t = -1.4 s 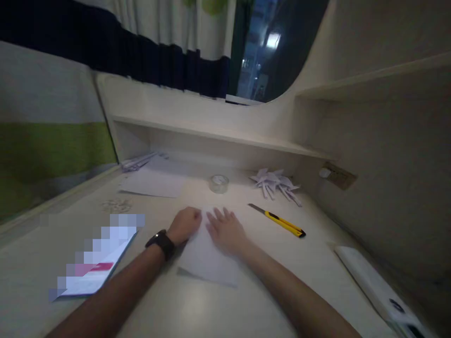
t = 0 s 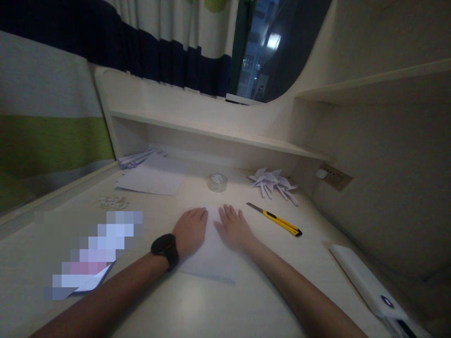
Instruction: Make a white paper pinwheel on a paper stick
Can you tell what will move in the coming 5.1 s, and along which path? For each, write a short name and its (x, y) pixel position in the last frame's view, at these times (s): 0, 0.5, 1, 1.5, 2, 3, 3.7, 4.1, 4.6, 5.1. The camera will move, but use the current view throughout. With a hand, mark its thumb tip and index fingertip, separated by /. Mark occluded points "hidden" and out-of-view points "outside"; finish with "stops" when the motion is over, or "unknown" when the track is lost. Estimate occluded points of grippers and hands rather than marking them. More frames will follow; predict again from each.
folded white paper sheet: (210, 244) (214, 241) (215, 241) (215, 241) (215, 240) (213, 243) (220, 250) (227, 240) (239, 217) (239, 220)
left hand: (204, 222)/(208, 213) (203, 222)/(208, 214) (203, 222)/(209, 214) (203, 223)/(208, 214) (203, 222)/(208, 215) (200, 213)/(198, 210) (207, 211)/(203, 207) (213, 210)/(214, 212) (220, 230)/(212, 239) (221, 231)/(211, 244)
right hand: (216, 223)/(220, 209) (234, 218)/(236, 207) (235, 238)/(228, 220) (235, 274)/(225, 239) (238, 290)/(224, 258) (246, 292)/(231, 279) (251, 282)/(244, 281) (246, 235)/(249, 219) (247, 225)/(245, 218) (246, 227)/(243, 221)

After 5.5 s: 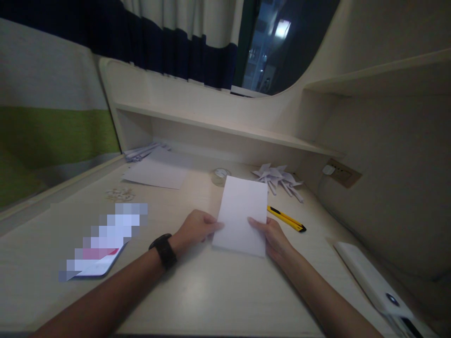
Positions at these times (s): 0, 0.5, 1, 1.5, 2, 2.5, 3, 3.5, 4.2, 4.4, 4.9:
folded white paper sheet: (242, 215) (229, 220) (232, 221) (232, 222) (234, 225) (235, 227) (233, 230) (233, 229) (238, 237) stops
left hand: (225, 223)/(215, 237) (219, 228)/(207, 241) (219, 228)/(206, 242) (219, 230)/(205, 240) (221, 232)/(205, 242) (221, 232)/(204, 241) (210, 230)/(201, 238) (242, 291)/(247, 274) (220, 295)/(233, 286) (216, 309)/(237, 292) (218, 313)/(236, 290)
right hand: (248, 220)/(247, 217) (248, 253)/(236, 234) (249, 291)/(241, 252) (268, 277)/(259, 250) (272, 292)/(256, 268) (265, 288)/(248, 268) (265, 288)/(247, 270) (265, 285)/(247, 265) (261, 278)/(246, 258) (257, 298)/(238, 272) (259, 307)/(239, 280)

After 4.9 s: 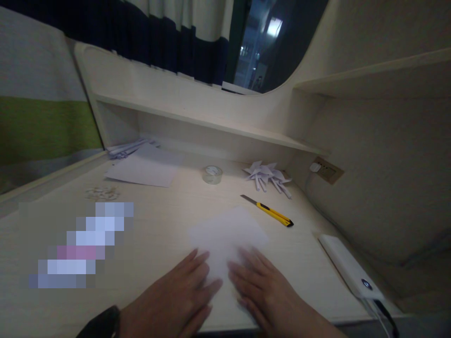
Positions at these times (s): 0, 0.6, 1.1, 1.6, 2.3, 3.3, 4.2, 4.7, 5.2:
folded white paper sheet: (226, 237) (226, 237) (226, 237) (224, 237) (216, 241) (216, 234) (211, 235) (212, 235) (218, 234)
left hand: (206, 309)/(224, 285) (209, 308)/(230, 286) (207, 307)/(227, 284) (211, 320)/(230, 292) (222, 208)/(219, 209) (213, 203)/(216, 192) (210, 204)/(212, 194) (210, 204)/(213, 193) (217, 205)/(217, 202)
right hand: (246, 300)/(228, 275) (266, 260)/(254, 246) (270, 257)/(259, 243) (255, 223)/(255, 214) (246, 214)/(249, 217) (244, 224)/(244, 214) (244, 220)/(252, 220) (248, 213)/(250, 217) (254, 204)/(255, 215)

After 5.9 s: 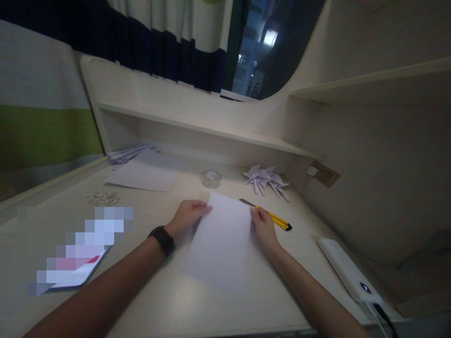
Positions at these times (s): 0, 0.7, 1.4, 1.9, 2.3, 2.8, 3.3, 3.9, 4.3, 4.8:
folded white paper sheet: (223, 238) (216, 244) (214, 244) (211, 247) (210, 246) (209, 245) (212, 244) (207, 239) stops
left hand: (215, 208)/(211, 215) (221, 240)/(228, 232) (231, 219)/(236, 213) (230, 220)/(235, 214) (232, 222)/(237, 217) (232, 221)/(237, 217) (231, 218)/(234, 213) (219, 313)/(234, 290) (219, 312)/(235, 291) (230, 329)/(238, 298)
right hand: (252, 208)/(254, 218) (238, 226)/(232, 223) (239, 216)/(241, 219) (237, 219)/(237, 220) (236, 244)/(238, 247) (228, 297)/(237, 302) (237, 238)/(240, 240) (235, 243)/(236, 244) (238, 221)/(237, 222) (239, 208)/(239, 209)

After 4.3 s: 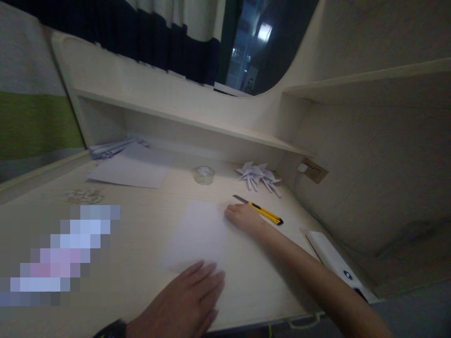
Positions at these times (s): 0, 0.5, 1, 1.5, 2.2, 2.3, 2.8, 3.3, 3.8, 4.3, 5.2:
folded white paper sheet: (199, 236) (199, 238) (205, 248) (204, 242) (212, 203) (217, 198) (216, 221) (209, 240) (203, 241) (200, 240) (194, 242)
left hand: (213, 307)/(229, 286) (225, 323)/(232, 292) (220, 336)/(226, 306) (216, 325)/(226, 288) (207, 243)/(219, 235) (198, 236)/(212, 229) (194, 183)/(192, 186) (183, 205)/(187, 210) (181, 208)/(183, 212) (180, 213)/(172, 201) (204, 230)/(191, 215)
right hand: (231, 217)/(231, 218) (233, 204)/(232, 205) (235, 207)/(235, 210) (230, 216)/(232, 217) (243, 194)/(244, 194) (246, 193)/(247, 192) (251, 195)/(256, 203) (238, 220)/(246, 226) (231, 216)/(238, 223) (230, 212)/(235, 219) (260, 213)/(262, 212)

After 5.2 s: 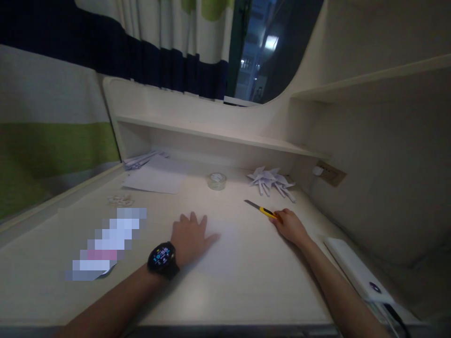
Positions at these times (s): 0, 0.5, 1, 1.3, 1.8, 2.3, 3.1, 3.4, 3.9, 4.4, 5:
folded white paper sheet: (208, 243) (198, 241) (203, 237) (203, 236) (209, 232) (212, 228) (212, 224) (210, 226) (209, 234) (210, 232) (207, 235)
yellow utility knife: (271, 214) (297, 221) (336, 250) (305, 232) (264, 226) (264, 223) (287, 266) (288, 267) (269, 252) (269, 244) (262, 236)
left hand: (217, 232)/(205, 218) (241, 258)/(235, 233) (231, 264)/(226, 244) (228, 262)/(224, 243) (229, 262)/(227, 244) (211, 258)/(211, 264) (219, 245)/(213, 255) (218, 249)/(215, 257) (234, 275)/(229, 277) (244, 241)/(249, 228) (243, 246)/(245, 230)
right hand: (273, 218)/(274, 217) (275, 224)/(274, 218) (258, 239)/(263, 247) (238, 225)/(243, 230) (240, 233)/(237, 232) (244, 230)/(243, 231) (288, 272)/(279, 262) (285, 273)/(279, 264) (263, 257)/(264, 254) (261, 251)/(264, 251) (264, 247)/(264, 248)

